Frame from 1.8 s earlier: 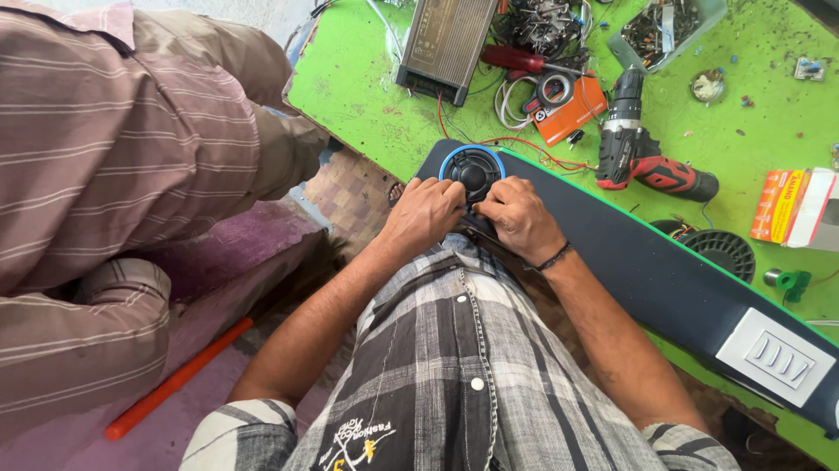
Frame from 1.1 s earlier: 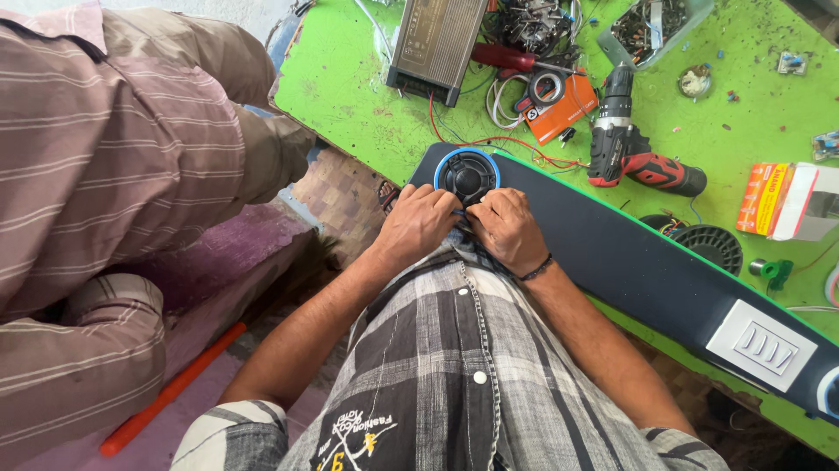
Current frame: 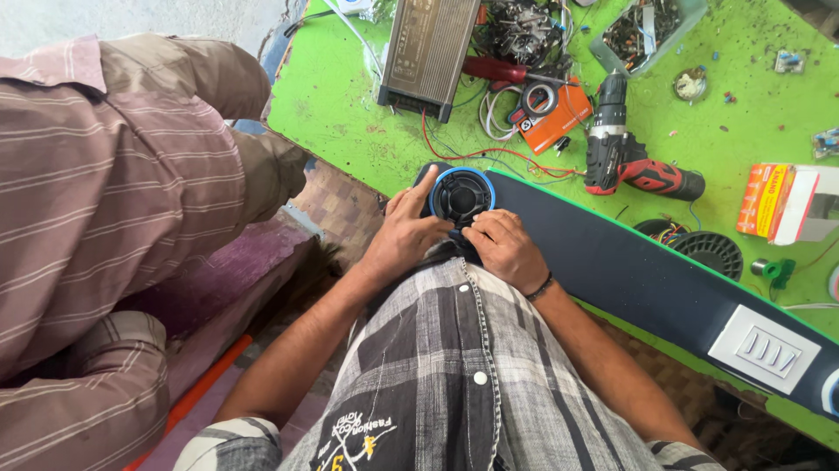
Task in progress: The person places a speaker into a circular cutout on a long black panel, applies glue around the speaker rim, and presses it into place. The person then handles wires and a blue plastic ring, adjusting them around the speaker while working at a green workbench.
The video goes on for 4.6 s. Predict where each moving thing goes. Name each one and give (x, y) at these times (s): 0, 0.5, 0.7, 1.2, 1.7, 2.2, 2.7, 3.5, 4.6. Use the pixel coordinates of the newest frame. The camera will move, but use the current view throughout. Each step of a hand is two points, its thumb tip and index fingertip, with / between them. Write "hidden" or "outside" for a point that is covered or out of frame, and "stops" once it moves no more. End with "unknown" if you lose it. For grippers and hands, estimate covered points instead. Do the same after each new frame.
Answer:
blue and white flexible strip: (461, 169) (459, 169) (459, 168) (444, 168) (438, 166) (447, 153) (425, 134) (413, 125) (428, 148)
left hand: (444, 238)/(447, 226) (439, 233)/(437, 211) (437, 229)/(426, 192) (437, 225)/(422, 194) (428, 217)/(417, 213) (402, 211)/(394, 186) (391, 197)/(382, 171) (410, 168)/(402, 146) (418, 203)/(406, 177)
right hand: (472, 239)/(466, 230) (471, 239)/(468, 233) (473, 234)/(470, 222) (453, 163)/(449, 155) (442, 154)/(441, 150) (542, 155)/(545, 148) outside outside unknown

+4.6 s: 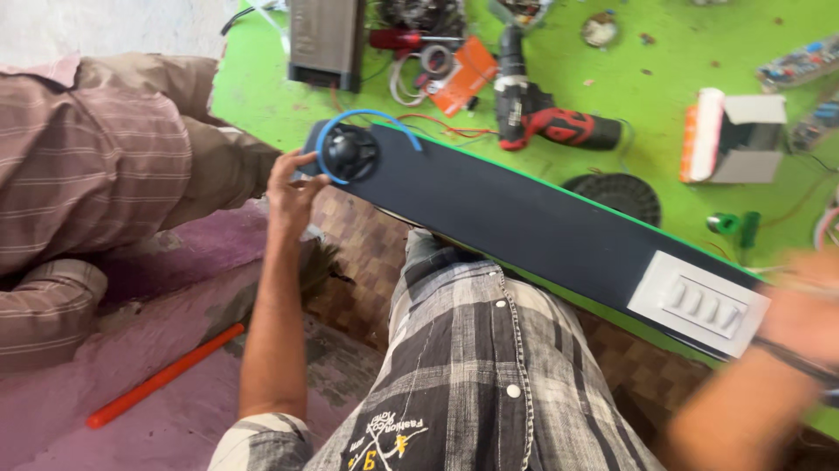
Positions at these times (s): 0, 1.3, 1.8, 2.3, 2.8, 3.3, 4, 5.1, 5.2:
blue and white flexible strip: (336, 119) (378, 152) stops
small white glue bottle: hidden (400, 197) (398, 198) (392, 199) (393, 198) (380, 194) (396, 202) (379, 184) (387, 182)
left hand: (333, 174)/(318, 148) (368, 225)/(343, 183) stops

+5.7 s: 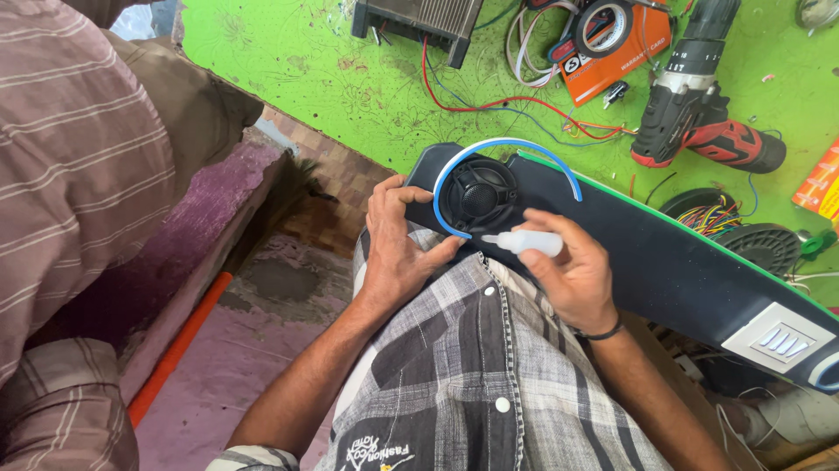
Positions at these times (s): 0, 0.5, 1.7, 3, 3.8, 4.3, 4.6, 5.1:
blue and white flexible strip: (475, 145) (471, 139) (469, 143) (466, 115) (454, 95) (445, 100) (442, 103) (435, 107)
small white glue bottle: (530, 242) (575, 254) (585, 263) (585, 263) (585, 263) (585, 263) (585, 263) (574, 242)
left hand: (458, 243)/(425, 194) (455, 238)/(420, 187) (452, 240)/(416, 190) (436, 220)/(446, 202) (441, 208)/(447, 198) (439, 215)/(446, 205) (440, 213)/(444, 205) (436, 220)/(446, 201)
right hand: (529, 254)/(532, 223) (565, 258)/(588, 240) (470, 249)/(485, 248) (459, 214)/(476, 221) (461, 203)/(473, 206) (461, 213)/(471, 212) (537, 264)/(579, 261) (547, 229)/(574, 215)

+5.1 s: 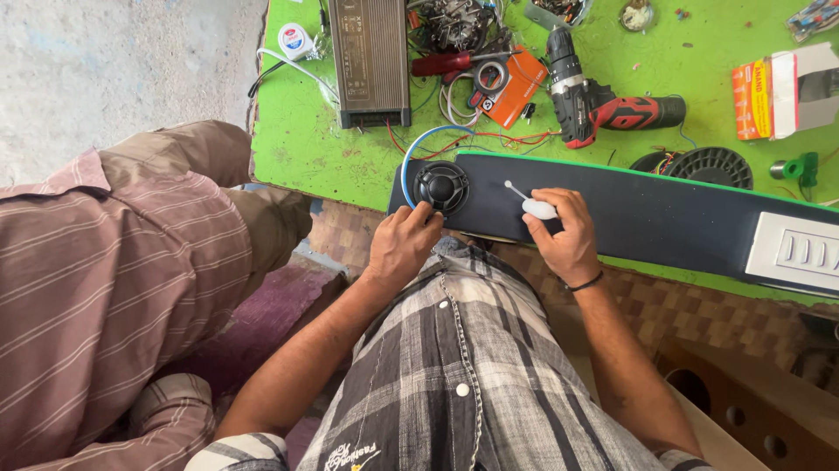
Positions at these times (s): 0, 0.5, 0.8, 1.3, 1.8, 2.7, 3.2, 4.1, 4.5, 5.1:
small white glue bottle: (540, 208) (547, 207) (547, 208) (572, 192) (781, 125) (789, 101) (546, 207) (534, 211) (535, 210) (538, 225)
right hand: (526, 216)/(539, 196) (531, 216)/(542, 195) (530, 216)/(543, 196) (580, 193)/(572, 180) (767, 156)/(812, 111) (729, 139)/(810, 74) (539, 213)/(554, 184) (526, 218)/(542, 199) (525, 218)/(542, 198) (531, 236)/(539, 210)

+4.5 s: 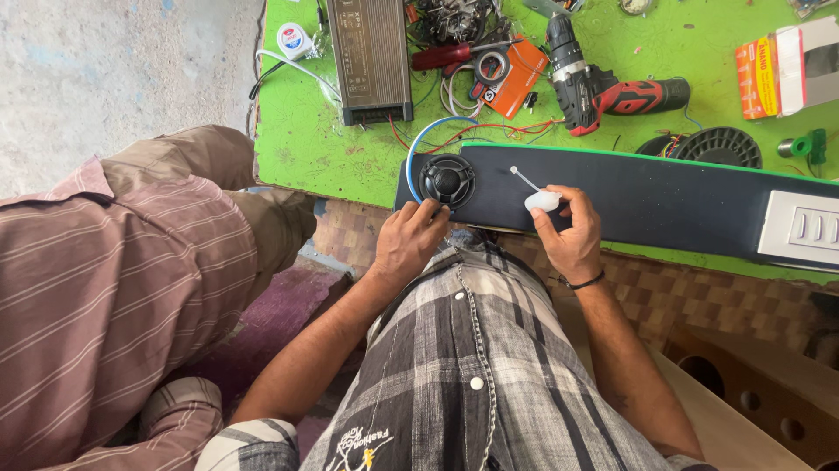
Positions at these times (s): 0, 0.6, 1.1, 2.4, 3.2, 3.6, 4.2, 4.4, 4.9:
blue and white flexible strip: (412, 149) (413, 148) (420, 169) (416, 169) (414, 169) (413, 168) (411, 167) stops
small white glue bottle: (544, 200) (546, 211) (485, 210) (459, 183) (464, 183) (465, 185) (460, 177) (483, 191) (540, 201)
left hand: (447, 230)/(446, 208) (429, 227)/(435, 210) (431, 236)/(436, 223) (423, 243)/(434, 222) (422, 248)/(434, 226) (420, 249)/(434, 226) stops
right hand: (534, 209)/(551, 189) (540, 227)/(548, 200) (511, 254)/(521, 232) (483, 227)/(492, 208) (485, 232)/(493, 214) (483, 236)/(490, 218) (477, 233)/(483, 216) (502, 241)/(514, 221) (548, 242)/(589, 224)

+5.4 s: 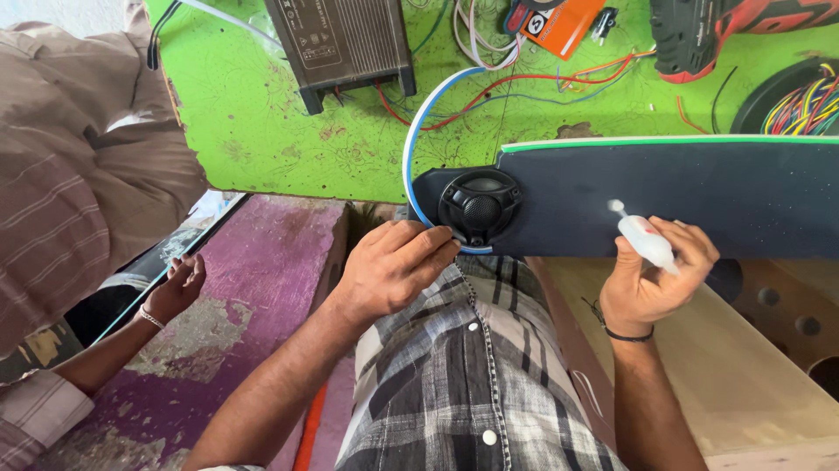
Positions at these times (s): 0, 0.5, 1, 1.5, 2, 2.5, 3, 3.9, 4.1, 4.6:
blue and white flexible strip: (408, 149) (410, 145) (409, 147) (410, 145) (409, 133) (408, 169) (400, 174) (411, 121) (411, 119) (429, 181)
left hand: (437, 267)/(453, 244) (440, 265)/(455, 244) (434, 272)/(454, 243) (436, 260)/(447, 240) (449, 232)/(441, 221) outside outside (441, 241)/(449, 213) (443, 247)/(452, 216) outside
right hand: (616, 233)/(664, 226) (621, 254)/(693, 238) (474, 250)/(485, 247) (473, 254)/(476, 257) (468, 237)/(470, 238) (462, 228)/(470, 233) (457, 235)/(466, 237) (475, 222)/(487, 225) (470, 229)/(476, 222) (469, 225)/(476, 223)

